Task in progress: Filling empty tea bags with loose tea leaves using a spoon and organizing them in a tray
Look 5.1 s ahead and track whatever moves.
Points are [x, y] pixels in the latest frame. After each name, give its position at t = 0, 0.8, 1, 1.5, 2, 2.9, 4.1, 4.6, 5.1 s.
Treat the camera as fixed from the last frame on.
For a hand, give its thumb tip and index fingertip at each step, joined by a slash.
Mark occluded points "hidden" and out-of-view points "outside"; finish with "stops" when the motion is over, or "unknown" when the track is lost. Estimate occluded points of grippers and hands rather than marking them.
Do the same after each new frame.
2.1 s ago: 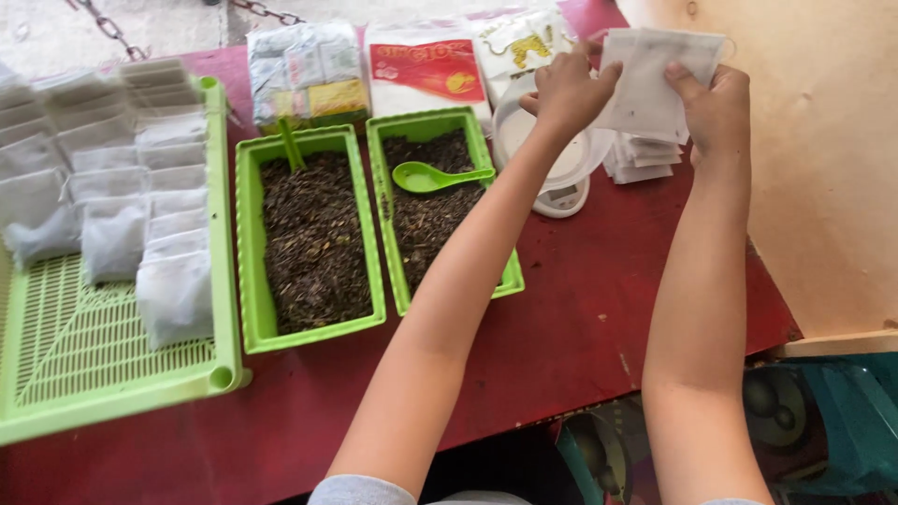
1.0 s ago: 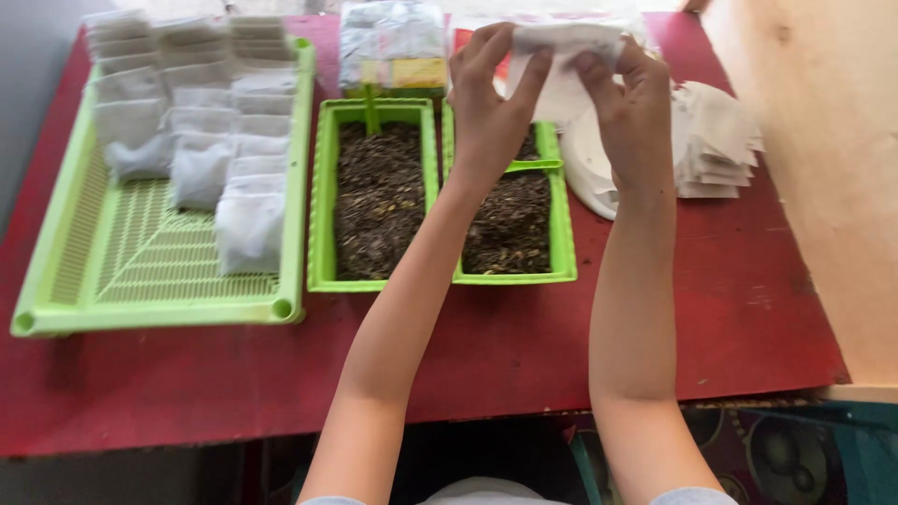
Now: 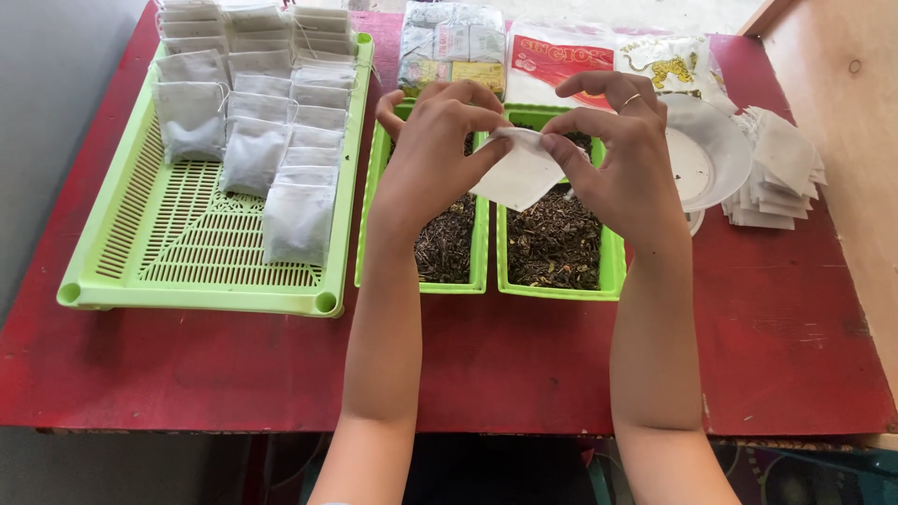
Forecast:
white drawstring tea bag: [516, 170] [538, 161] [530, 148] [534, 164] [533, 138] [528, 146] [530, 140] [516, 142] [503, 130]
left hand: [514, 142]/[512, 144] [531, 135]/[524, 137] [520, 125]/[514, 124] [525, 123]/[512, 138] [502, 112]/[503, 115] [512, 117]/[509, 119] [555, 197]/[539, 127] [536, 210]/[519, 96] [486, 155]/[484, 135]
right hand: [540, 138]/[543, 140] [554, 113]/[546, 141] [561, 122]/[540, 117] [526, 134]/[529, 122] [558, 110]/[568, 109] [554, 123]/[560, 121] [555, 128]/[558, 115] [566, 117]/[571, 103] [587, 164]/[586, 147]

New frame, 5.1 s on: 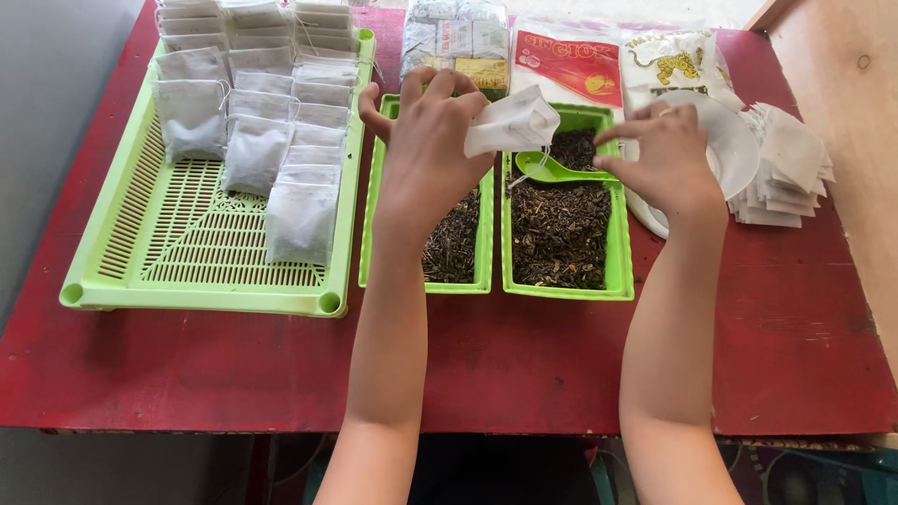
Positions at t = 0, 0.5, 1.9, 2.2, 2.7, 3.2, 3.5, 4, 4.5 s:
white drawstring tea bag: [508, 126] [513, 123] [517, 139] [517, 140] [496, 149] [535, 134] [530, 118] [495, 108] [502, 115]
green plastic spoon: [561, 171] [564, 170] [579, 167] [590, 146] [610, 125] [615, 107] [602, 88] [605, 128] [573, 177]
left hand: [490, 152]/[488, 131] [488, 144]/[488, 141] [492, 155]/[488, 150] [494, 155]/[489, 150] [461, 169]/[466, 163] [535, 177]/[513, 162] [542, 156]/[502, 138] [501, 143]/[475, 146] [499, 153]/[474, 133]
right hand: [592, 161]/[591, 143] [593, 177]/[600, 164] [591, 143]/[595, 146] [617, 116]/[624, 119] [688, 80]/[684, 93] [672, 81]/[655, 89] [666, 100]/[647, 90] [630, 112]/[636, 100] [608, 155]/[615, 159]

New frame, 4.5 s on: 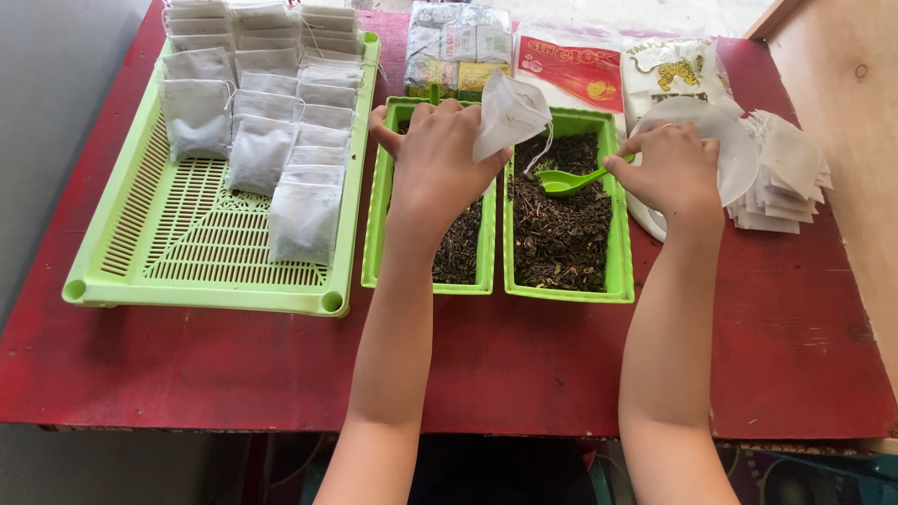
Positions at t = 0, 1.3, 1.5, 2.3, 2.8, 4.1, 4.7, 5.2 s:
white drawstring tea bag: [507, 118] [505, 153] [518, 146] [514, 122] [521, 115] [564, 84] [570, 64] [572, 69]
green plastic spoon: [575, 181] [607, 126] [604, 118] [574, 169] [566, 182] stops
left hand: [503, 155]/[478, 135] [488, 186]/[472, 184] [515, 181]/[490, 173] [515, 162]/[479, 149] [519, 151]/[488, 135] [545, 151]/[522, 140] [554, 148]/[523, 128] [551, 137]/[529, 150]
right hand: [610, 160]/[616, 164] [674, 104]/[675, 104] [669, 96]/[669, 99] [617, 144]/[620, 146] [566, 148]/[564, 127] [572, 119]/[573, 102] [585, 112]/[591, 116] [575, 123]/[570, 127]

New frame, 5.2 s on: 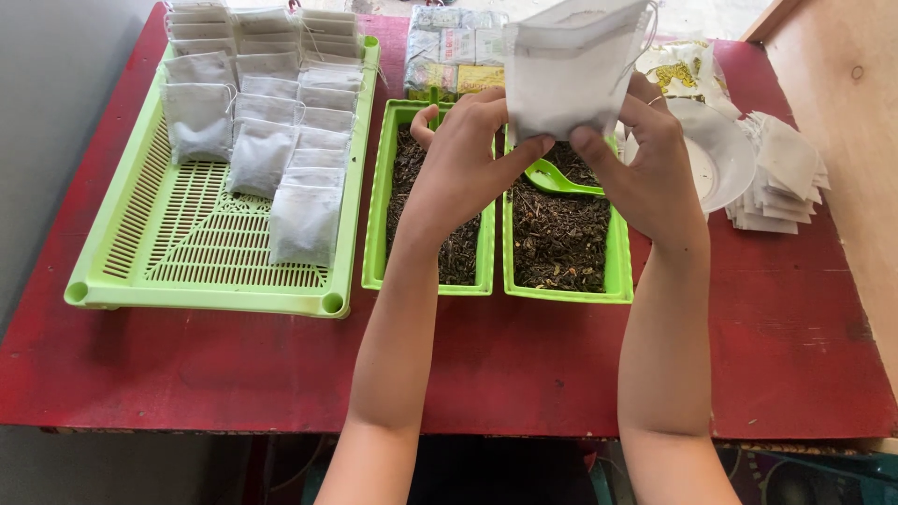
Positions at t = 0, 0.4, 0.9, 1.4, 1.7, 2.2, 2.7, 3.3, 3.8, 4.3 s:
white drawstring tea bag: [570, 73] [567, 87] [591, 72] [587, 70] [580, 82] [587, 96] [612, 88] [603, 78] [598, 82] [574, 102]
left hand: [550, 140]/[528, 153] [556, 140]/[537, 147] [561, 147]/[541, 149] [553, 148]/[537, 145] [569, 137]/[534, 148] [568, 140]/[553, 128] [561, 120]/[544, 134] [563, 126]/[553, 110] [560, 124]/[554, 111] [559, 135]/[549, 146]
right hand: [573, 126]/[568, 130] [559, 143]/[569, 144] [583, 118]/[580, 113] [566, 140]/[566, 137] [565, 152]/[566, 143] [572, 131]/[579, 127] [570, 134]/[577, 123] [564, 147]/[565, 148] [566, 148]/[565, 154] [560, 157]/[557, 157]

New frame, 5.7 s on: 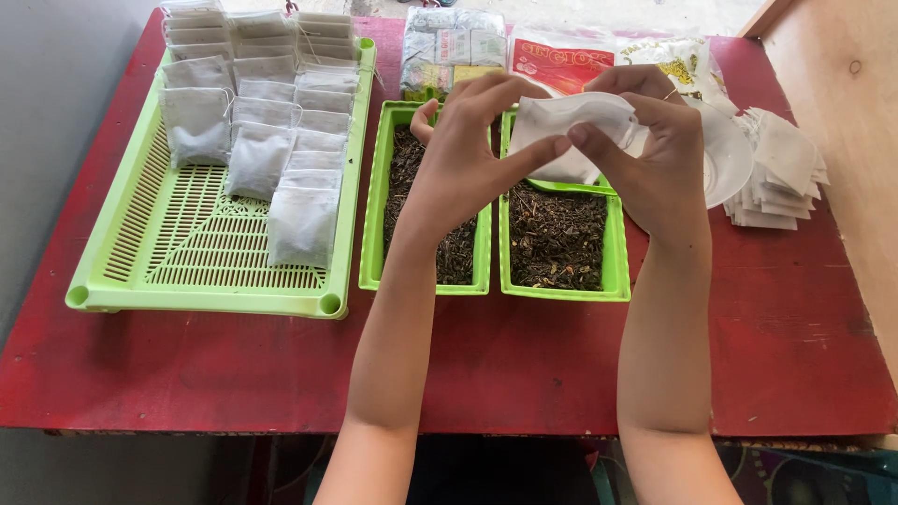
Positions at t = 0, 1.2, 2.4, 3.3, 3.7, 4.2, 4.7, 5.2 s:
white drawstring tea bag: [564, 135] [548, 140] [541, 151] [536, 148] [532, 149] [534, 154] stops
green plastic spoon: [567, 187] [567, 187] [567, 187] [567, 187] [567, 187] [590, 155] [584, 133] [591, 147]
left hand: [570, 143]/[549, 110] [536, 113]/[529, 116] [542, 125]/[536, 120] [506, 189]/[492, 163] [499, 185]/[487, 154] [500, 185]/[488, 161] [500, 183]/[487, 160] [505, 187]/[490, 168]
right hand: [568, 123]/[575, 118] [624, 105]/[572, 96] [565, 130]/[573, 119] [583, 137]/[592, 99] [606, 202]/[612, 185] [594, 156]/[591, 150] [587, 139]/[578, 128] [582, 153]/[577, 145]

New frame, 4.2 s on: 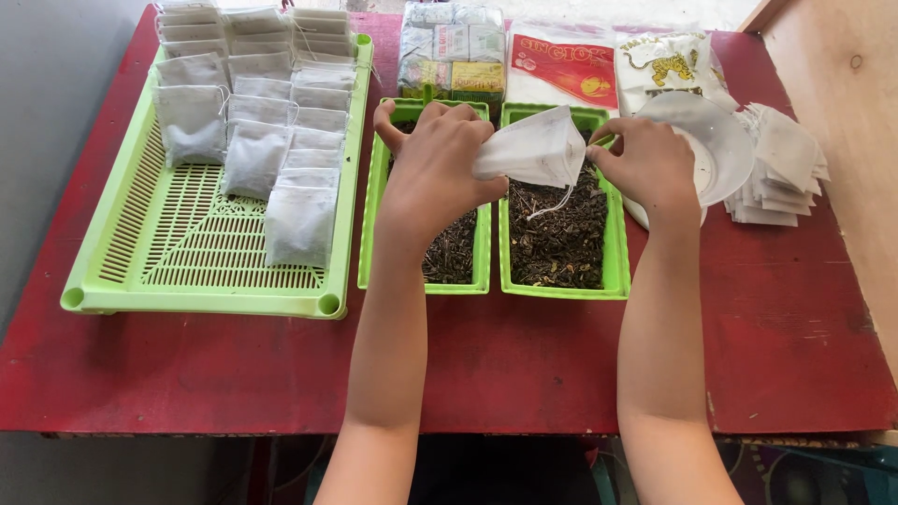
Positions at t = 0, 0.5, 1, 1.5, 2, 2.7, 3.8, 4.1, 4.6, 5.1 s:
white drawstring tea bag: [533, 150] [534, 151] [534, 153] [529, 154] [503, 155] [520, 130] [524, 122] [545, 120] [552, 108] [566, 98]
green plastic spoon: [591, 151] [584, 129] [592, 143] [604, 133] [622, 120] [597, 86] [563, 176] stops
left hand: [499, 181]/[487, 158] [499, 180]/[485, 156] [504, 184]/[489, 164] [501, 188]/[482, 171] [476, 182]/[461, 180] [531, 172]/[498, 167] [520, 158]/[490, 152] [544, 157]/[524, 142] [544, 149]/[510, 147] [535, 158]/[517, 161]
right hand: [594, 152]/[590, 146] [587, 135]/[577, 124] [581, 149]/[576, 141] [643, 106]/[653, 108] [709, 80]/[697, 85] [670, 116]/[659, 87] [590, 142]/[593, 121] [541, 142]/[542, 135] [555, 128]/[555, 110] [573, 118]/[568, 103]

